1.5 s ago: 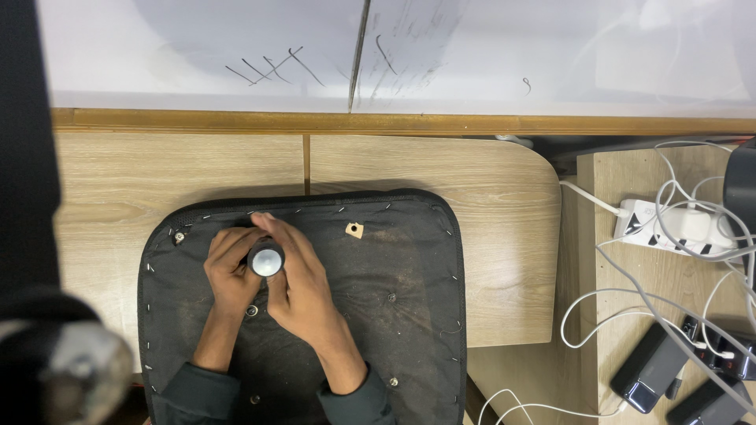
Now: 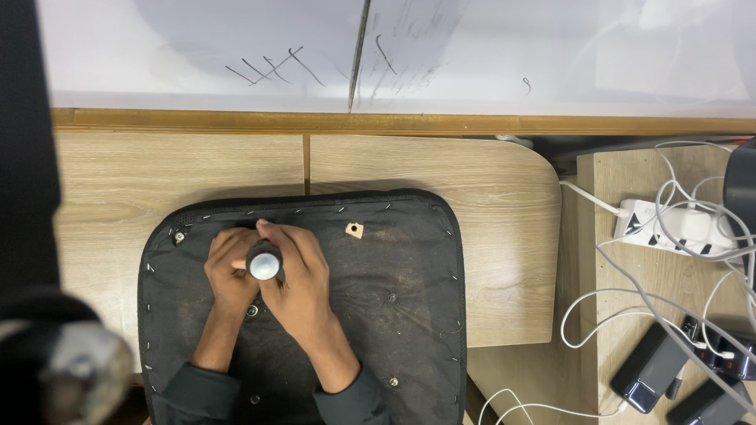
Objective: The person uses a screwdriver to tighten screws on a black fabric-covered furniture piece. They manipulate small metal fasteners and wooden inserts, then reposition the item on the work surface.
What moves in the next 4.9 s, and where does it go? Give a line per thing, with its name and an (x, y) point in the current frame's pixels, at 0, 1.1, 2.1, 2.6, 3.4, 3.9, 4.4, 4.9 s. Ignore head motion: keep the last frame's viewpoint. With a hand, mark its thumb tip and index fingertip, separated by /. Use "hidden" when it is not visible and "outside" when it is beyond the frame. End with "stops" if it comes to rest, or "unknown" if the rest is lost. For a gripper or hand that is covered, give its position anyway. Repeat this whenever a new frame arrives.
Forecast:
black and red screwdriver with silver cap: (265, 259) (272, 262) (264, 263) (269, 266) (237, 239) (240, 251) (266, 253) (258, 257)
right hand: (256, 250)/(263, 221) (257, 249)/(265, 223) (252, 251)/(262, 230) (259, 255)/(259, 224) (248, 258)/(256, 222) (256, 251)/(256, 232) (272, 254)/(261, 219) (273, 272)/(259, 231)

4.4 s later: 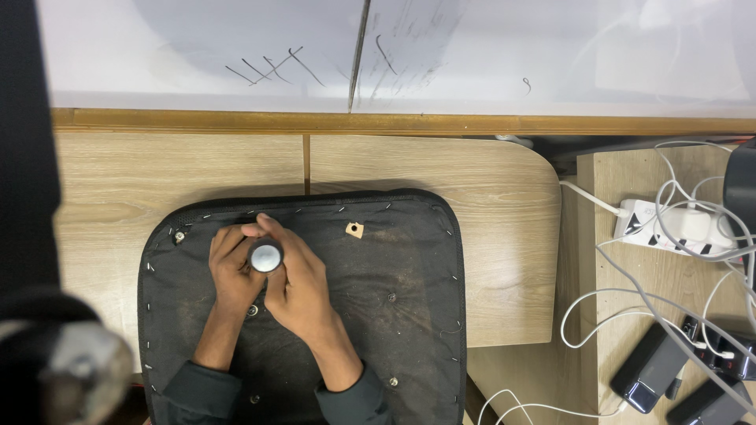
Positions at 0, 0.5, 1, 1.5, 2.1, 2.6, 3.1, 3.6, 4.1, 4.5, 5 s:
black and red screwdriver with silver cap: (266, 253) (257, 257) (250, 251) (275, 266) (245, 263) (206, 261) (234, 263) (245, 282) (273, 247) (264, 260) (264, 269)
right hand: (272, 254)/(261, 218) (273, 272)/(259, 230) (255, 246)/(259, 226) (245, 254)/(262, 228) (240, 251)/(250, 233) (220, 264)/(228, 241) (255, 258)/(244, 236) (265, 285)/(236, 237) (266, 256)/(269, 222) (253, 250)/(261, 227) (248, 253)/(262, 224)

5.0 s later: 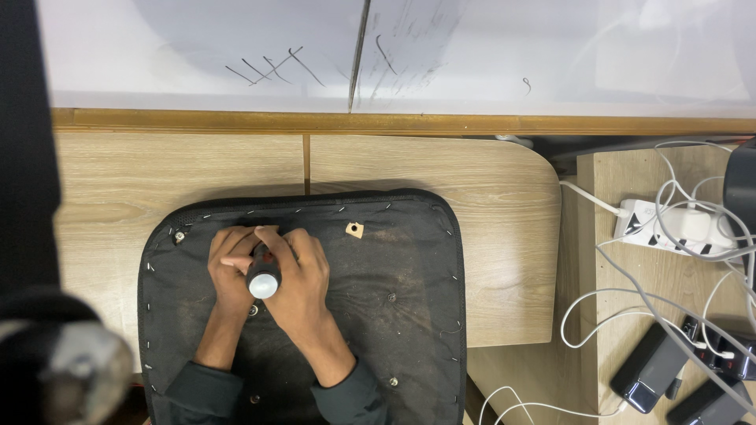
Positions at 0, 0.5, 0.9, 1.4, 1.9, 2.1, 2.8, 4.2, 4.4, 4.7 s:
black and red screwdriver with silver cap: (265, 269) (264, 260) (267, 260) (247, 269) (281, 259) (279, 267) (279, 256) (263, 267) (264, 260) (273, 255)
right hand: (248, 254)/(262, 224) (256, 247)/(270, 218) (265, 250)/(264, 219) (268, 264)/(253, 231) (273, 255)/(270, 227) (244, 256)/(269, 230) (255, 255)/(276, 219) (256, 255)/(263, 223) (276, 268)/(269, 227) (268, 251)/(272, 226)

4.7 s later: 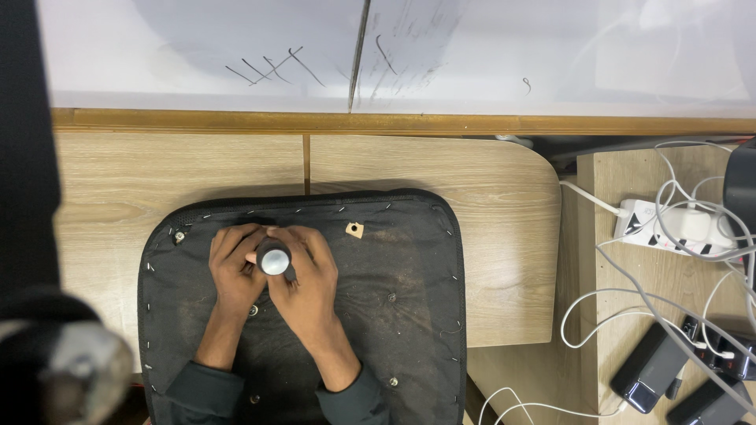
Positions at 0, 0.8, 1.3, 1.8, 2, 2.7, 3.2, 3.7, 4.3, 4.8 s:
black and red screwdriver with silver cap: (273, 255) (279, 264) (268, 257) (259, 267) (268, 263) (299, 261) (284, 257) (287, 258) (270, 261) (257, 255)
right hand: (268, 251)/(273, 226) (266, 255)/(268, 227) (278, 260)/(270, 221) (271, 259)/(265, 229) (263, 252)/(268, 227) (268, 258)/(297, 221) (261, 255)/(274, 228) (260, 258)/(281, 219) (278, 269)/(270, 227) (275, 259)/(270, 231)

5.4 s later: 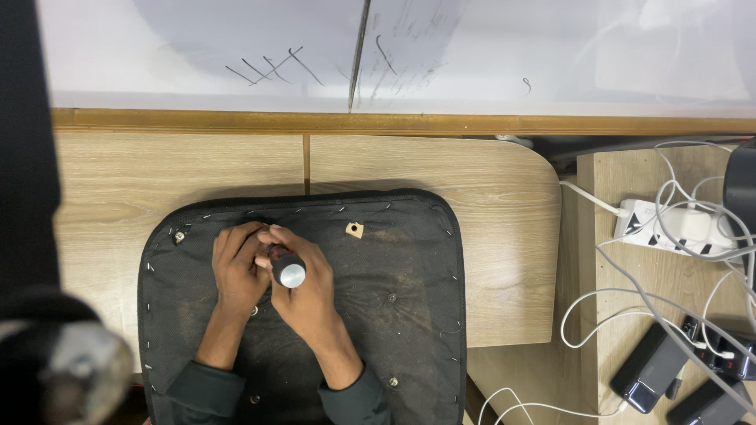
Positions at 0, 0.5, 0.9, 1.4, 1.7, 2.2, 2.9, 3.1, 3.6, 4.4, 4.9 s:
black and red screwdriver with silver cap: (285, 263) (283, 265) (282, 259) (285, 258) (297, 260) (306, 257) (287, 256) (290, 254) (276, 265) (262, 257) (269, 250)
right hand: (261, 258)/(273, 231) (271, 257)/(280, 220) (286, 272)/(285, 231) (287, 269)/(283, 236) (265, 256)/(283, 230) (265, 251)/(289, 224) (281, 256)/(280, 231) (259, 251)/(282, 229) (247, 256)/(269, 234) (272, 261)/(264, 229) (266, 247)/(272, 230)

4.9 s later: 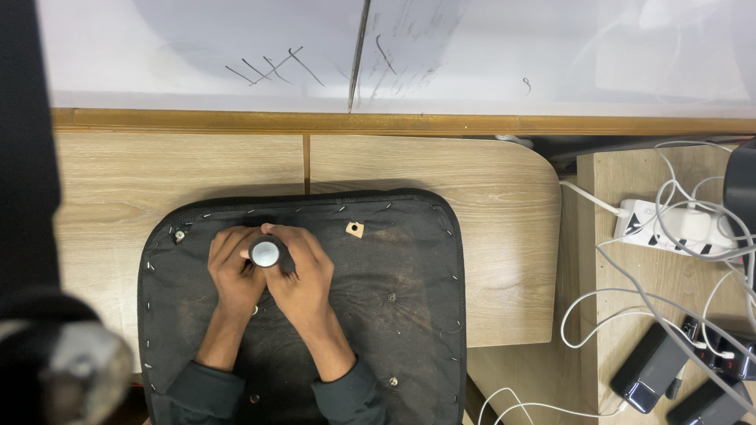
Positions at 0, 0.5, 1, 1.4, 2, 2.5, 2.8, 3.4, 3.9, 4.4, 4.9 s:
black and red screwdriver with silver cap: (267, 250) (279, 246) (291, 257) (303, 250) (307, 255) (299, 254) (314, 255) (297, 258) (287, 259) (283, 264) (300, 247)
right hand: (264, 247)/(270, 230) (276, 252)/(272, 228) (272, 255)/(272, 224) (265, 256)/(284, 233) (268, 250)/(287, 231) (263, 253)/(282, 234) (285, 253)/(290, 222) (281, 257)/(288, 226) (274, 261)/(280, 232) (266, 262)/(272, 230) (267, 245)/(285, 225)

